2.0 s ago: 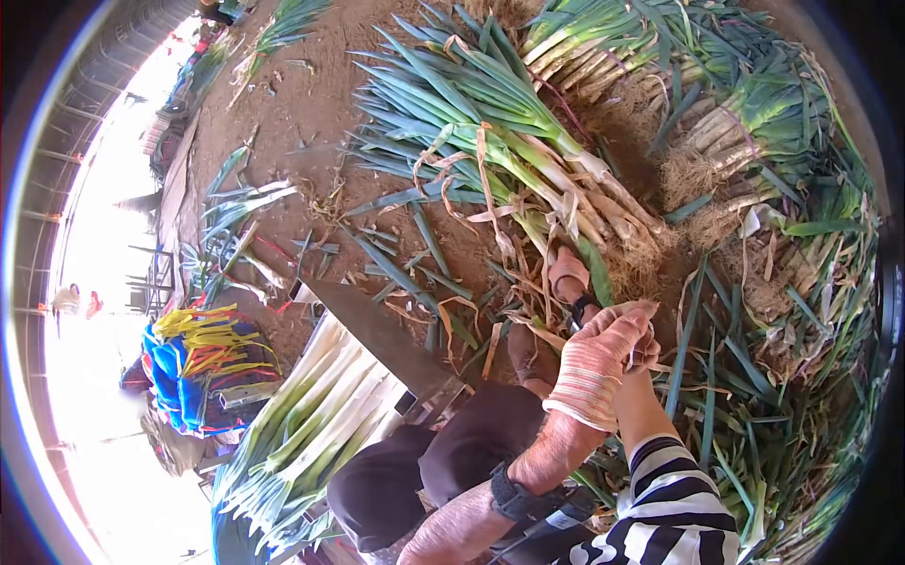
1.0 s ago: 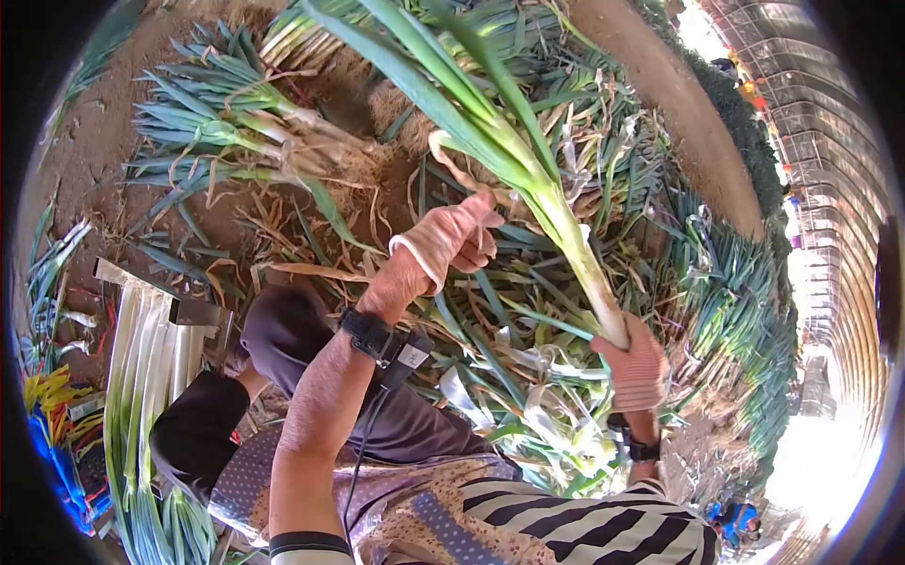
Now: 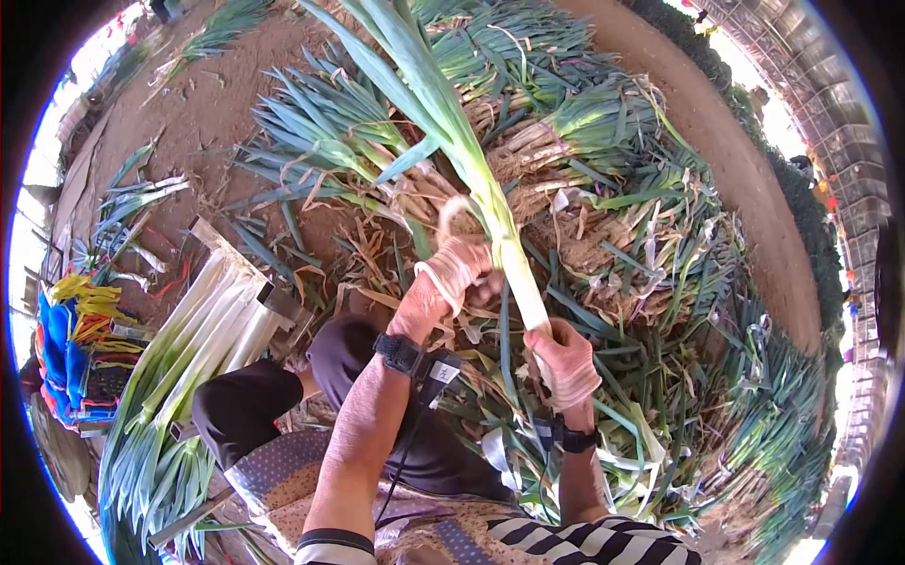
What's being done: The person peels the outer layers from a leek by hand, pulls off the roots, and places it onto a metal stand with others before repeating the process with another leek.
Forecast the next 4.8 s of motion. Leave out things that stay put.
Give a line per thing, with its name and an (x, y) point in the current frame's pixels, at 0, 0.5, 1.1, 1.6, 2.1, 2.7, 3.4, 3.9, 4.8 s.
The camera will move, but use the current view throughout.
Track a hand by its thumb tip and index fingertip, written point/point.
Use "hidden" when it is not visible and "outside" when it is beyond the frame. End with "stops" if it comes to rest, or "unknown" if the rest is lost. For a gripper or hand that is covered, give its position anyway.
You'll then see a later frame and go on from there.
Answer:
leek with white stalk and green leaves: (474, 172) (454, 169) (450, 151) (455, 196) (431, 208) (423, 165) (404, 222) (408, 231) (410, 224)
left hand: (507, 253)/(504, 261) (435, 179)/(464, 199) (490, 270)/(492, 283) (448, 206)/(454, 208) (427, 222)/(429, 215) (510, 315)/(515, 309) (355, 190)/(403, 190) (389, 198)/(422, 207) (365, 187)/(418, 185)
right hand: (526, 338)/(528, 334) (529, 342)/(525, 341) (521, 316)/(509, 328) (521, 344)/(551, 328) (513, 346)/(538, 327) (516, 367)/(499, 355) (455, 327)/(485, 287) (452, 288)/(450, 279) (457, 365)/(459, 341)

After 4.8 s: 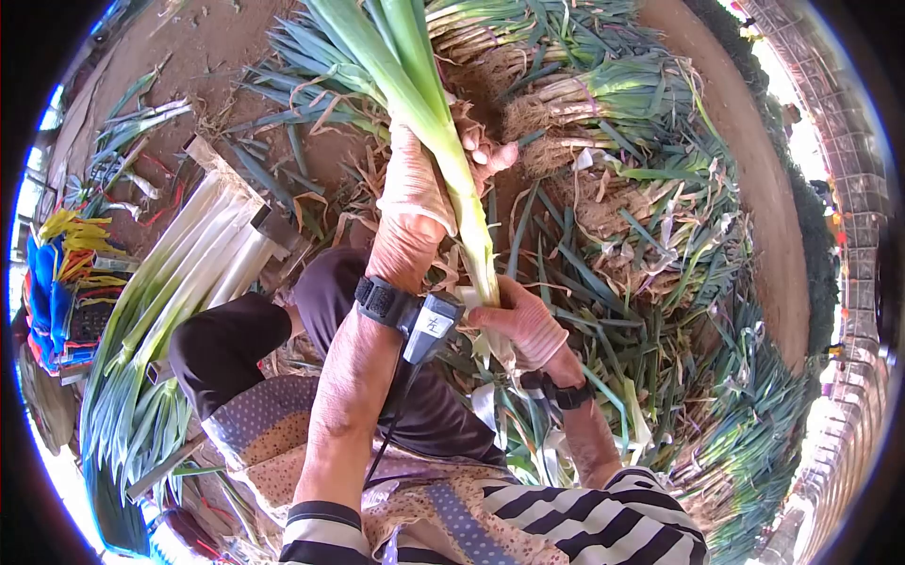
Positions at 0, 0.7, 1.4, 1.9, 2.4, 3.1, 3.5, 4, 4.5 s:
leek with white stalk and green leaves: (444, 148) (483, 92) (477, 143) (445, 147) (431, 145) (439, 148) (425, 144) (456, 108) (422, 131)
left hand: (400, 96)/(463, 105) (530, 204)/(540, 171) (483, 124)/(510, 131) (453, 124)/(481, 129) (450, 116)/(460, 112) (459, 121)/(467, 123) (425, 102)/(451, 134) (522, 176)/(541, 196) (429, 104)/(474, 111)
right hand: (472, 316)/(475, 289) (521, 248)/(548, 223) (519, 200)/(504, 180) (520, 266)/(524, 257) (480, 310)/(476, 304) (465, 284)/(462, 279) (517, 350)/(526, 333) (490, 293)/(505, 278) (489, 307)/(505, 287)

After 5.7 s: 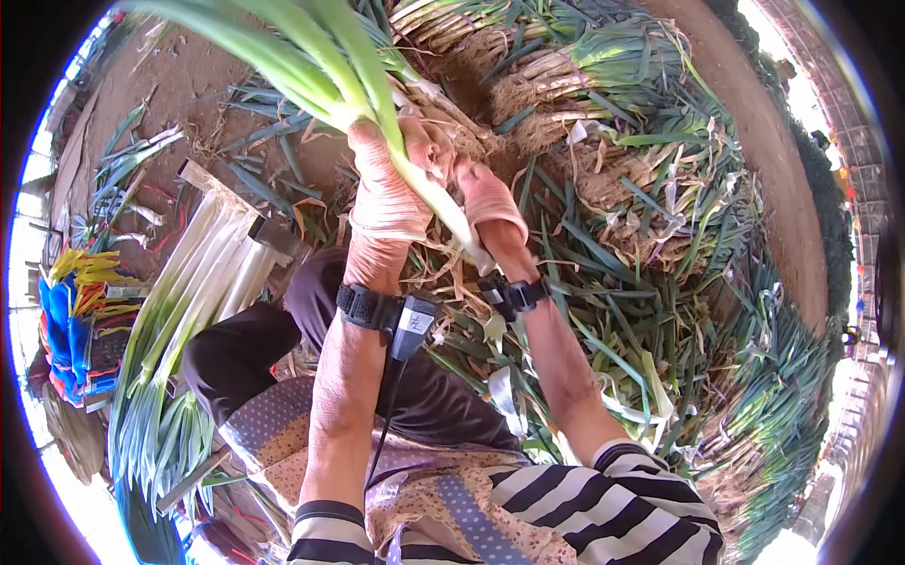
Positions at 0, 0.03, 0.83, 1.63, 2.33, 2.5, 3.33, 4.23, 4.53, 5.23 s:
leek with white stalk and green leaves: (385, 138) (387, 138) (356, 130) (379, 176) (379, 187) (374, 191) (377, 189) (391, 146) (416, 141) (414, 136)
left hand: (341, 128)/(415, 166) (343, 128)/(416, 172) (309, 104)/(376, 143) (311, 107)/(365, 128) (317, 102)/(338, 132) (311, 102)/(330, 129) (323, 105)/(347, 123) (365, 94)/(400, 106) (403, 100)/(432, 113) (398, 100)/(437, 116)
right hand: (456, 175)/(458, 175) (457, 179)/(462, 180) (519, 256)/(532, 241) (538, 385)/(544, 391) (447, 283)/(459, 233) (464, 299)/(478, 285) (558, 424)/(562, 422) (519, 279)/(531, 265) (447, 226)/(469, 213) (512, 257)/(505, 247)

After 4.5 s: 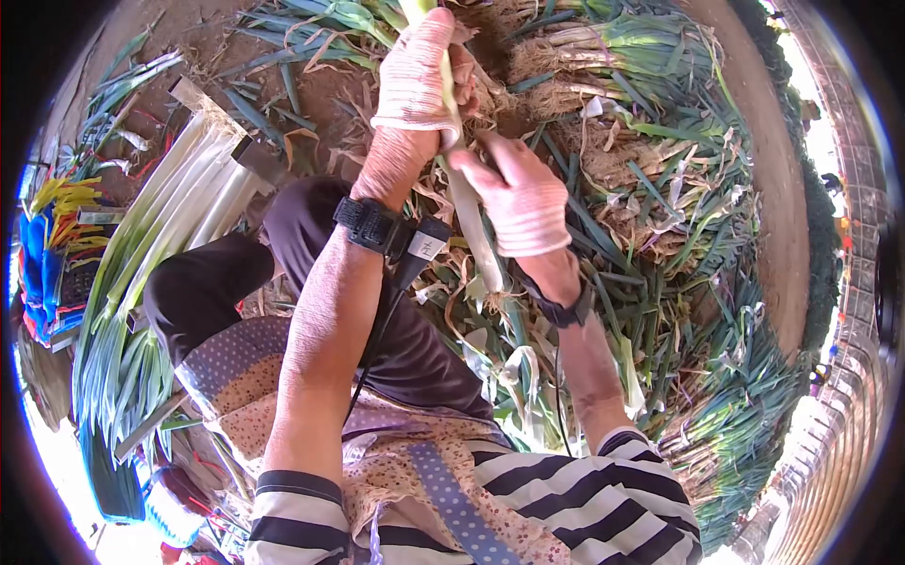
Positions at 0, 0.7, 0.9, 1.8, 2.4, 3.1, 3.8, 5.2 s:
leek with white stalk and green leaves: (441, 64) (441, 57) (455, 49) (435, 47) (453, 48) (423, 44) (405, 51) (377, 66)
left hand: (438, 16)/(464, 39) (433, 14)/(469, 43) (444, 16)/(489, 53) (428, 12)/(463, 40) (449, 17)/(481, 50) (416, 12)/(457, 42) (394, 8)/(432, 28) outside/(377, 26)
right hand: (456, 164)/(483, 154) (519, 211)/(515, 199) (470, 143)/(472, 120) (472, 184)/(472, 186) (460, 186)/(469, 184) (550, 219)/(546, 216) (492, 204)/(506, 183) (478, 257)/(486, 249)

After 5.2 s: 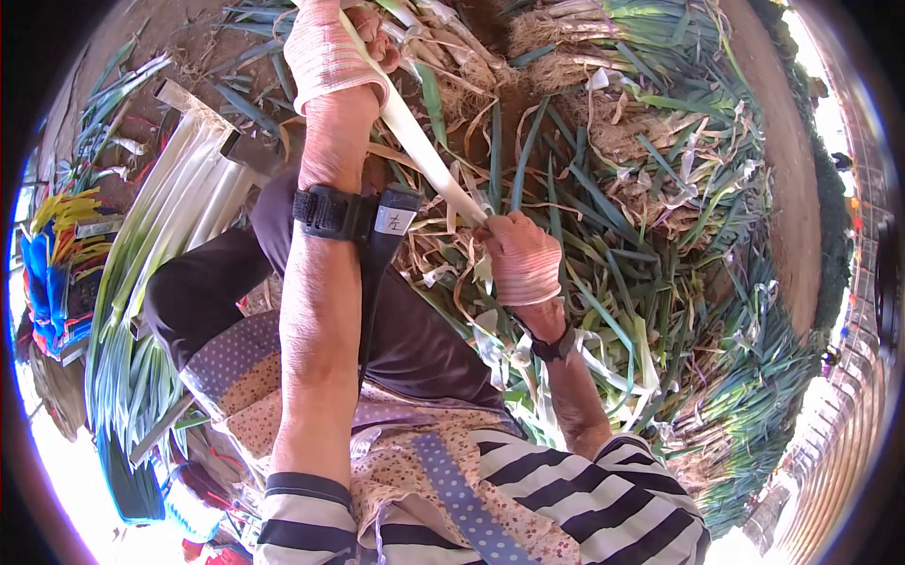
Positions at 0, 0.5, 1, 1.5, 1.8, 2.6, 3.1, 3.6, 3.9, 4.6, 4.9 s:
left hand: outside/(350, 4) outside outside/(353, 3) outside outside outside outside outside/(400, 10) outside/(404, 11) outside/(363, 7) outside/(394, 4)
right hand: (481, 240)/(490, 231) (532, 290)/(537, 289) (498, 235)/(512, 202) (517, 256)/(518, 252) (522, 266)/(526, 262) (512, 198)/(509, 189) (526, 188)/(531, 176) (491, 144)/(482, 144) (510, 174)/(503, 161) (518, 231)/(503, 240) (501, 243)/(500, 264)

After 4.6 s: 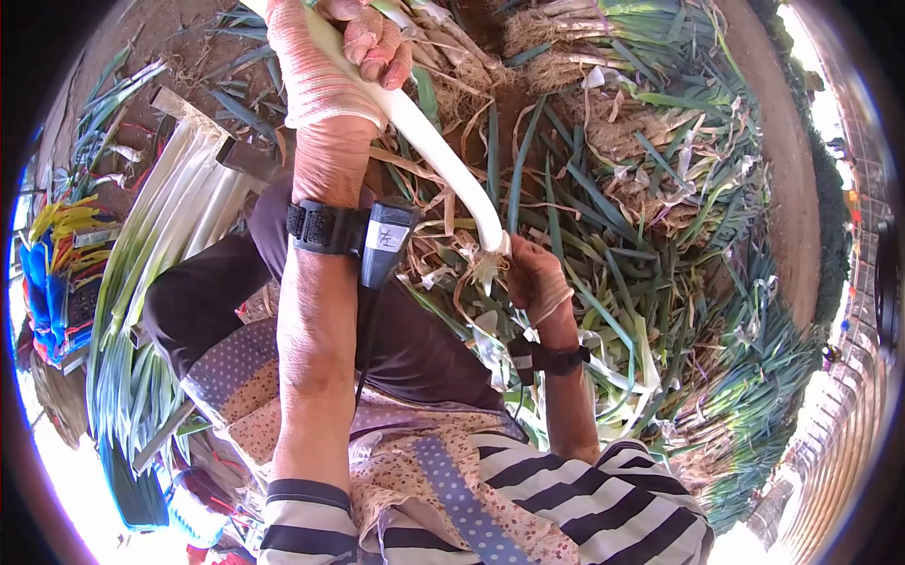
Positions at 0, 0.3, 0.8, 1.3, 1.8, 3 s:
leek with white stalk and green leaves: (334, 48) (345, 45) (305, 47) (285, 23) (227, 38) (122, 341)
left hand: outside/(354, 11) outside/(386, 8) (254, 4)/(341, 4) (287, 14)/(355, 32) (241, 31)/(299, 30) (97, 397)/(104, 396)
right hand: (516, 233)/(501, 242) (499, 245)/(499, 266) (533, 242)/(557, 218) (455, 265)/(489, 253) (549, 266)/(595, 236) (204, 185)/(204, 170)

